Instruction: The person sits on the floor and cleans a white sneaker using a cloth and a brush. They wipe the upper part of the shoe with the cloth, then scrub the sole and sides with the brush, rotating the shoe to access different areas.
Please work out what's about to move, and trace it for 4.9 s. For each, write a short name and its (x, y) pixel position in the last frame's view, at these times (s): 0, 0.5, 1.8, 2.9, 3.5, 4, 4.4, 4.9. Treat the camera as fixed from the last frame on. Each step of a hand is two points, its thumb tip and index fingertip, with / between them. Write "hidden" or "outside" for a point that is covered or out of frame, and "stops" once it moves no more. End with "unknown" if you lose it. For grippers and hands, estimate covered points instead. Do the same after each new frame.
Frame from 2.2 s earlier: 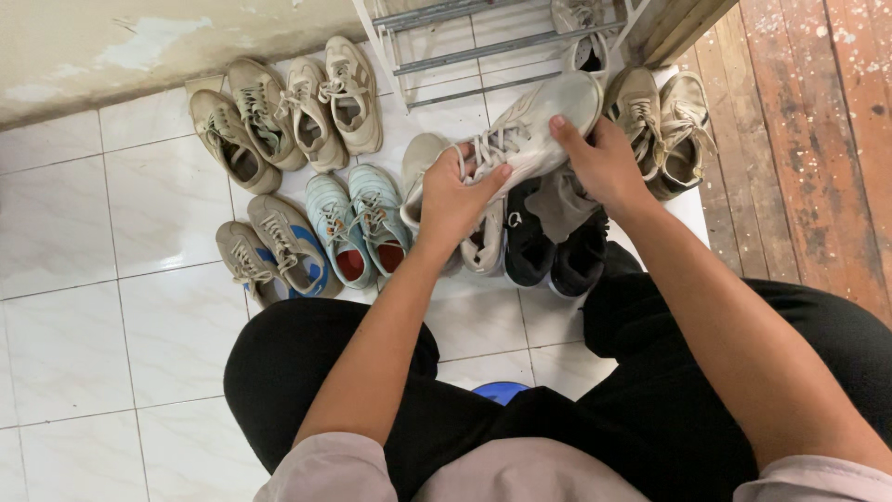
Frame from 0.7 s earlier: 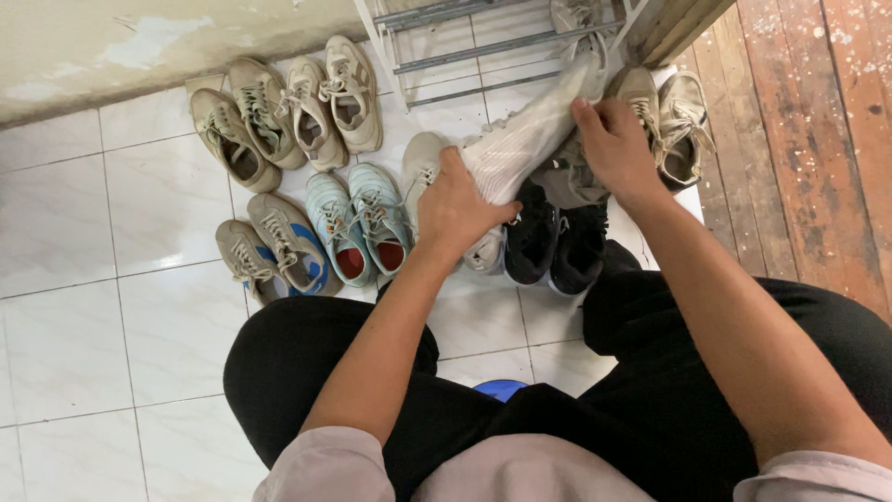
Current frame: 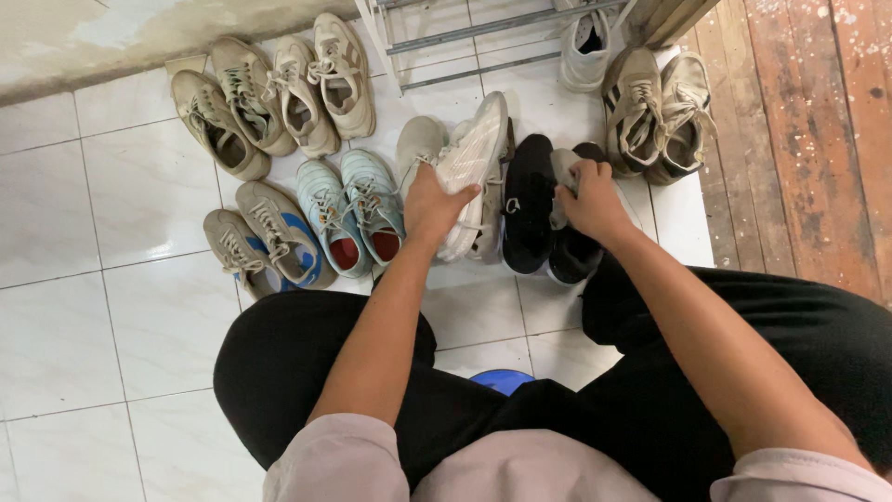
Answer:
white knit sneaker: (471, 170) (462, 162) (511, 101) (580, 58) (593, 62) (529, 83) (511, 59) (490, 64)
grey cloth: (563, 179) (567, 181) (573, 196) stops
dark shoe brush: (507, 137) (507, 137) (609, 52) (658, 48) (680, 36) (597, 70) (576, 67) (546, 128)
left hand: (478, 189)/(437, 175) (468, 175)/(435, 176) (511, 112)/(473, 121) (580, 87)/(544, 65) (499, 106)/(480, 70) (526, 121)/(518, 108) (484, 96)/(486, 117) (468, 89)/(479, 112)
right hand: (559, 190)/(577, 167) (558, 209)/(571, 191) (604, 83)/(606, 53) (595, 73)/(638, 42) (617, 53)/(641, 47) (546, 100)/(593, 51) (566, 112)/(568, 40) (530, 168)/(515, 119)

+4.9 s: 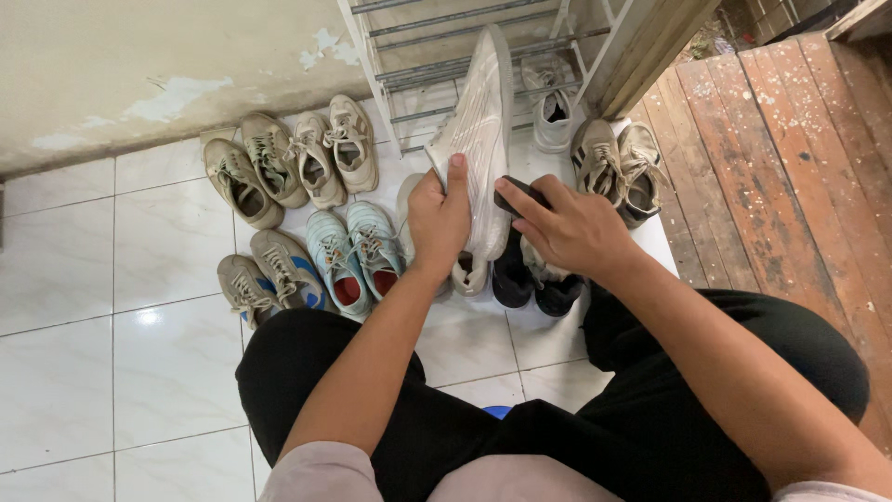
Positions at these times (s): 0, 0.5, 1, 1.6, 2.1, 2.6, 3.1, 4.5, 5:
white knit sneaker: (477, 137) (494, 152) (497, 150) (471, 135) (499, 151) (480, 144) (492, 147) (510, 155) (478, 143)
dark shoe brush: (523, 199) (526, 169) (524, 197) (512, 222) (542, 159) (520, 204) (521, 189) (546, 155) (515, 209)
left hand: (458, 157)/(468, 176) (470, 167)/(482, 189) (469, 166)/(473, 192) (441, 155)/(455, 183) (471, 167)/(481, 191) (455, 158)/(465, 191) (467, 161)/(476, 183) (482, 169)/(485, 196) (454, 155)/(468, 177)
right hand: (515, 227)/(500, 184) (523, 191)/(512, 146) (525, 223)/(500, 190) (513, 251)/(493, 210) (539, 181)/(536, 133) (522, 225)/(507, 184) (523, 213)/(511, 168) (541, 175)/(537, 134) (516, 235)/(497, 197)

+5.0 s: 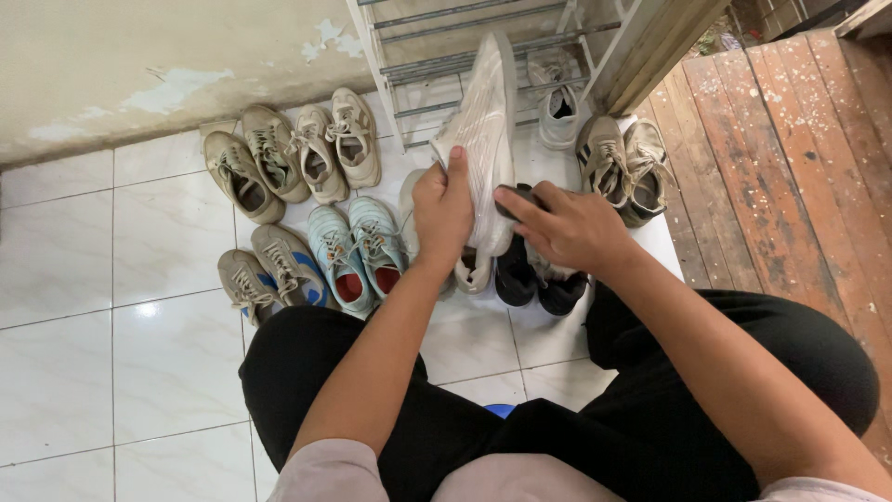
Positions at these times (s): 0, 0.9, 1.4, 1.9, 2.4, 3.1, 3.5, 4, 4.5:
white knit sneaker: (482, 139) (494, 145) (482, 145) (514, 152) (491, 144) (498, 147) (518, 148) (487, 142) (514, 152)
dark shoe brush: (519, 206) (523, 200) (516, 210) (539, 172) (519, 214) (525, 190) (541, 178) (518, 224) (546, 162)
left hand: (458, 151)/(471, 174) (473, 156)/(474, 183) (462, 153)/(468, 176) (492, 169)/(480, 204) (465, 158)/(469, 191) (470, 162)/(470, 200) (488, 168)/(485, 197) (458, 155)/(465, 189) (490, 169)/(483, 204)
right hand: (519, 233)/(500, 194) (520, 226)/(499, 191) (512, 237)/(496, 200) (536, 192)/(524, 153) (518, 242)/(498, 206) (524, 213)/(516, 168) (540, 202)/(528, 161) (518, 249)/(499, 210) (541, 184)/(533, 142)

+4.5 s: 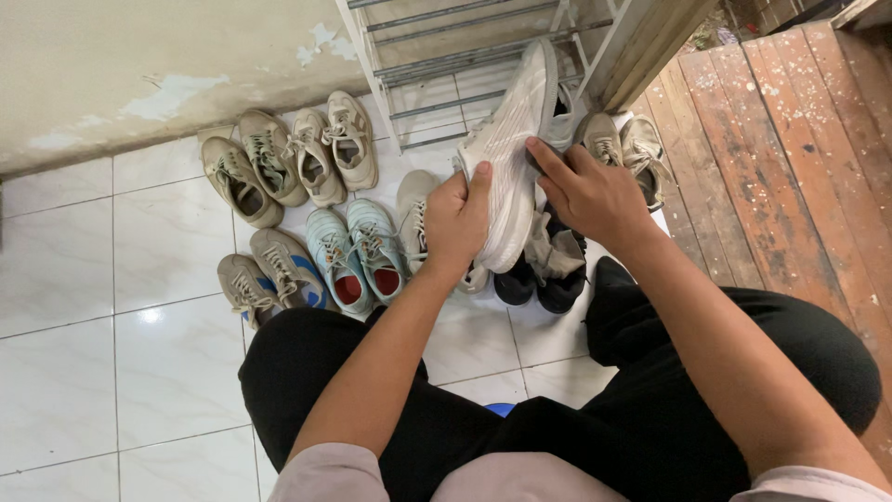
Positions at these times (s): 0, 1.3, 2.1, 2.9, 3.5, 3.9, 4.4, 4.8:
white knit sneaker: (510, 149) (506, 142) (500, 145) (510, 145) (496, 137) (521, 156) (505, 145) (518, 158)
dark shoe brush: (542, 159) (525, 208) (528, 200) (537, 188) (520, 224) (564, 154) (526, 216) (568, 149)
left hand: (486, 167)/(480, 202) (489, 158)/(479, 191) (484, 156)/(478, 186) (484, 163)/(479, 196) (466, 154)/(470, 189) (487, 171)/(480, 208) (471, 161)/(469, 199) (490, 173)/(482, 210)
right hand: (537, 182)/(529, 139) (520, 229)/(496, 208) (526, 228)/(501, 193) (534, 213)/(513, 180) (520, 250)/(497, 220) (553, 176)/(545, 137) (525, 245)/(508, 199) (555, 175)/(550, 131)

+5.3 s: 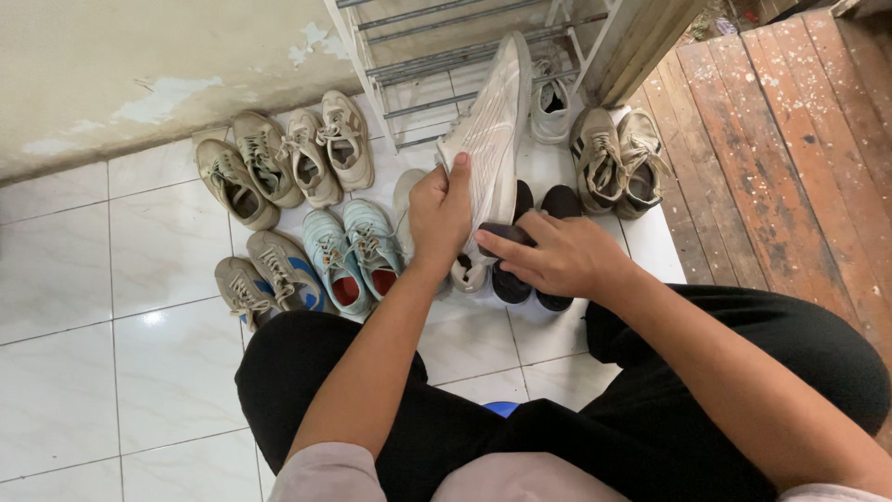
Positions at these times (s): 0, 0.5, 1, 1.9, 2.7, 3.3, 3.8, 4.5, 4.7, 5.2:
white knit sneaker: (491, 139) (504, 150) (501, 150) (498, 151) (501, 152) (498, 147) (508, 153) (517, 158) (512, 154) (510, 161)
dark shoe brush: (505, 240) (533, 176) (527, 196) (525, 198) (518, 221) (508, 257) (533, 189) (548, 180) (540, 183) (532, 212)
left hand: (462, 157)/(464, 194) (480, 165)/(475, 197) (477, 164)/(474, 197) (473, 161)/(464, 199) (484, 164)/(477, 196) (482, 160)/(475, 191) (489, 167)/(480, 197) (497, 174)/(488, 205) (490, 170)/(483, 202) (481, 172)/(475, 207)
right hand: (506, 265)/(478, 238) (526, 203)/(516, 161) (527, 226)/(504, 189) (526, 223)/(501, 192) (514, 241)/(492, 211) (510, 271)/(479, 258) (531, 214)/(512, 174) (541, 202)/(528, 164) (536, 207)/(526, 164) (530, 237)/(514, 200)

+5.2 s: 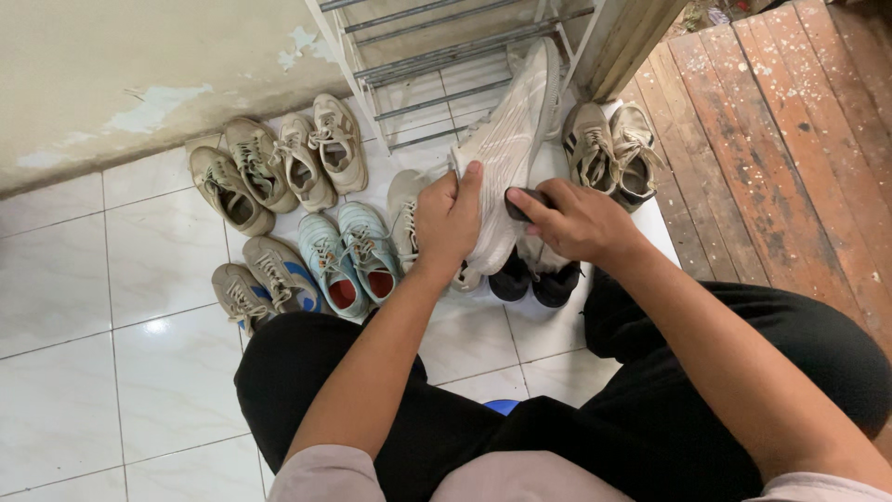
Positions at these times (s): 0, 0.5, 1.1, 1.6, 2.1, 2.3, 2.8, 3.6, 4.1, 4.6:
white knit sneaker: (505, 153) (497, 150) (510, 161) (539, 149) (519, 172) (495, 188) (495, 207) (509, 237) (475, 212) (501, 222)
dark shoe brush: (528, 205) (525, 200) (560, 153) (579, 175) (570, 175) (548, 187) (535, 184) (528, 161) (504, 192) (525, 128)
left hand: (476, 165)/(470, 201) (463, 163)/(461, 201) (474, 170)/(471, 210) (508, 193)/(520, 196) (474, 152)/(451, 154) (463, 130)/(440, 122) (483, 145)/(469, 138) (494, 155)/(487, 158) (444, 133)/(440, 143) (501, 162)/(468, 151)
right hand: (527, 230)/(510, 193) (525, 226)/(517, 177) (557, 178)/(552, 136) (591, 158)/(565, 164) (539, 187)/(571, 169) (516, 213)/(555, 169) (541, 185)/(543, 156) (519, 189)/(536, 121) (500, 223)/(510, 154) (519, 162)/(538, 91)

